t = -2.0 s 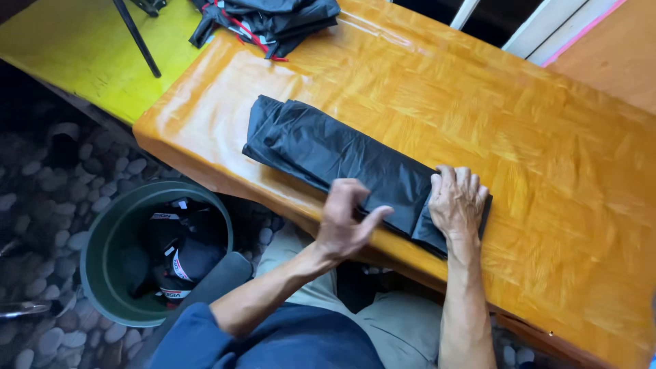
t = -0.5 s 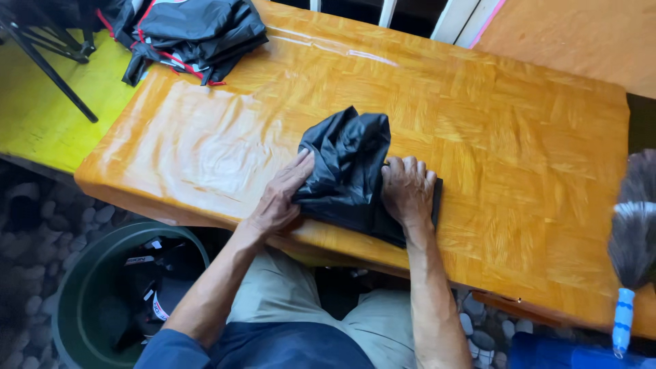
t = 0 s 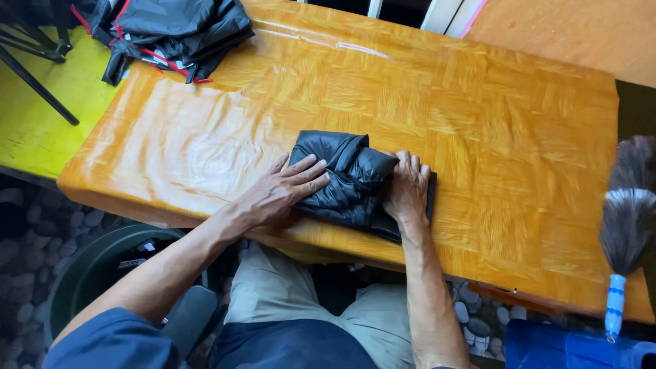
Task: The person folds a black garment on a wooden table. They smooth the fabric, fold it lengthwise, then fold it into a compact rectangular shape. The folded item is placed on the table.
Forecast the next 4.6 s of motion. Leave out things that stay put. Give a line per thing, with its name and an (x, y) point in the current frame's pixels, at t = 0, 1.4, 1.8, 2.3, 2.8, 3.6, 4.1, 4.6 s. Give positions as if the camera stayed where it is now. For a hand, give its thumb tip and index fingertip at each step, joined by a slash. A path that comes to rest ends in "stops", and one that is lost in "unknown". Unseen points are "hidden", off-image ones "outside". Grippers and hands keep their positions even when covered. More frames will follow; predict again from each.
black folded garment: (354, 184) (353, 189) (350, 189) (347, 187) (352, 185) (364, 193) (363, 193) (390, 194)
left hand: (287, 203)/(328, 178) (371, 209)/(375, 184) (379, 204)/(394, 172) (379, 212)/(393, 183) (373, 236)/(386, 155) (380, 213)/(389, 176) (377, 213)/(388, 175) (406, 209)/(403, 171)
right hand: (385, 182)/(385, 160) (412, 162)/(402, 157) (406, 163)/(397, 156) (402, 161)/(392, 151) (388, 162)/(382, 145) (408, 187)/(419, 166) (397, 194)/(425, 170) (398, 205)/(437, 197)

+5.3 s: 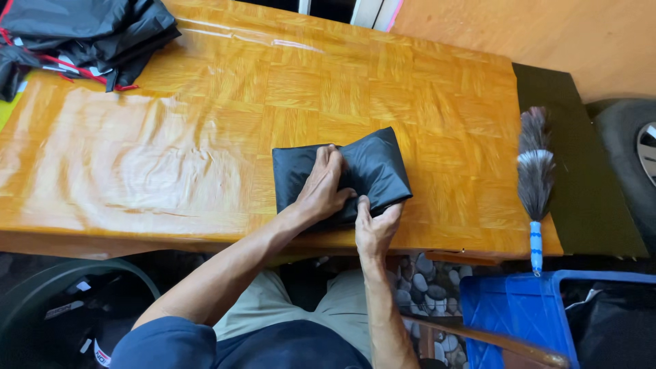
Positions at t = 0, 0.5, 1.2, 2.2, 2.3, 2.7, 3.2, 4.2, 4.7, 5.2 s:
black folded garment: (344, 179) (343, 179) (340, 180) (323, 182) (319, 184) (315, 186) (302, 186) (328, 197) (324, 198) (310, 196)
left hand: (356, 195)/(346, 170) (356, 204)/(348, 193) (351, 211)/(343, 183) (325, 183)/(331, 165) (317, 171)/(324, 159) (310, 183)/(304, 161) (276, 172)/(280, 148) (320, 218)/(308, 176) (322, 212)/(310, 179) (312, 207)/(306, 175)
right hand: (367, 199)/(392, 188) (368, 200)/(390, 189) (366, 198)/(378, 193) (352, 209)/(343, 186) (352, 212)/(337, 189) (347, 217)/(322, 197) (314, 216)/(289, 220) (357, 206)/(359, 180) (336, 215)/(355, 183) (280, 214)/(314, 183)

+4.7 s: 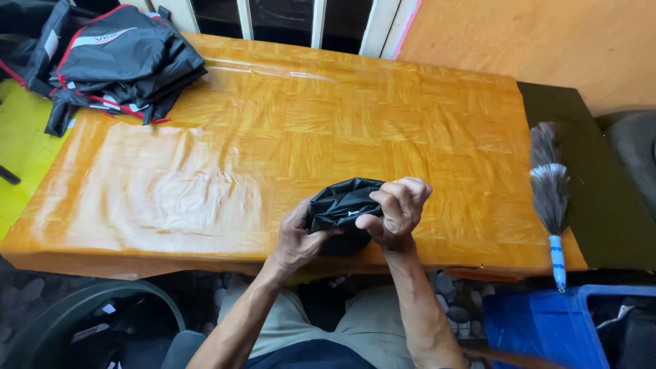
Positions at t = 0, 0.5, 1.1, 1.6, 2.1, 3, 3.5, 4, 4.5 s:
black folded garment: (344, 213) (331, 212) (364, 220) (345, 217) (365, 216) (343, 202) (339, 196) (341, 186) (338, 180)
left hand: (342, 227)/(330, 196) (332, 223)/(326, 192) (344, 230)/(334, 214) (346, 223)/(336, 190) (344, 209)/(340, 198) (346, 170)/(340, 156) (333, 168)/(332, 149) (312, 160)/(306, 150) (302, 159)/(297, 148)
right hand: (357, 229)/(373, 198) (304, 229)/(335, 199) (298, 208)/(331, 208) (315, 228)/(345, 217) (315, 200)/(341, 191) (339, 199)/(353, 171) (355, 182)/(366, 159) (375, 203)/(383, 175) (377, 195)/(382, 178)

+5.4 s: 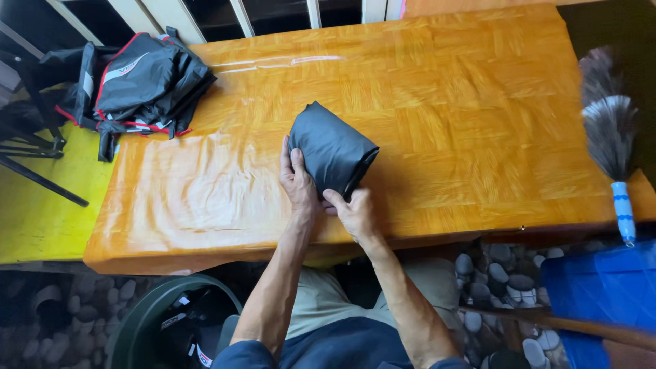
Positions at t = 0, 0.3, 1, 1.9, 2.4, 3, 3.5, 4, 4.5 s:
black folded garment: (332, 150) (325, 160) (356, 192) (344, 208) (312, 199) (337, 159) (341, 177) (325, 192) (325, 177)
left hand: (295, 150)/(283, 138) (284, 160)/(266, 142) (353, 211)/(338, 189) (340, 216)/(316, 188) (291, 165)/(293, 181) (324, 177)/(293, 157) (344, 199)/(304, 171) (300, 148)/(297, 159) (310, 144)/(287, 145)
right hand: (321, 191)/(327, 191) (333, 208)/(360, 189) (360, 214)/(383, 183) (374, 156)/(372, 166) (310, 168)/(324, 147) (333, 170)/(341, 140) (371, 132)/(371, 147) (336, 147)/(354, 152) (325, 129)/(348, 144)

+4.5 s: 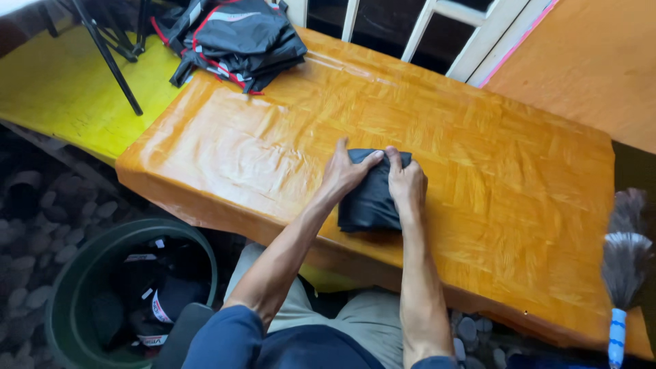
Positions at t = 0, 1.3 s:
left hand: (380, 158)/(353, 150) (381, 171)/(371, 151)

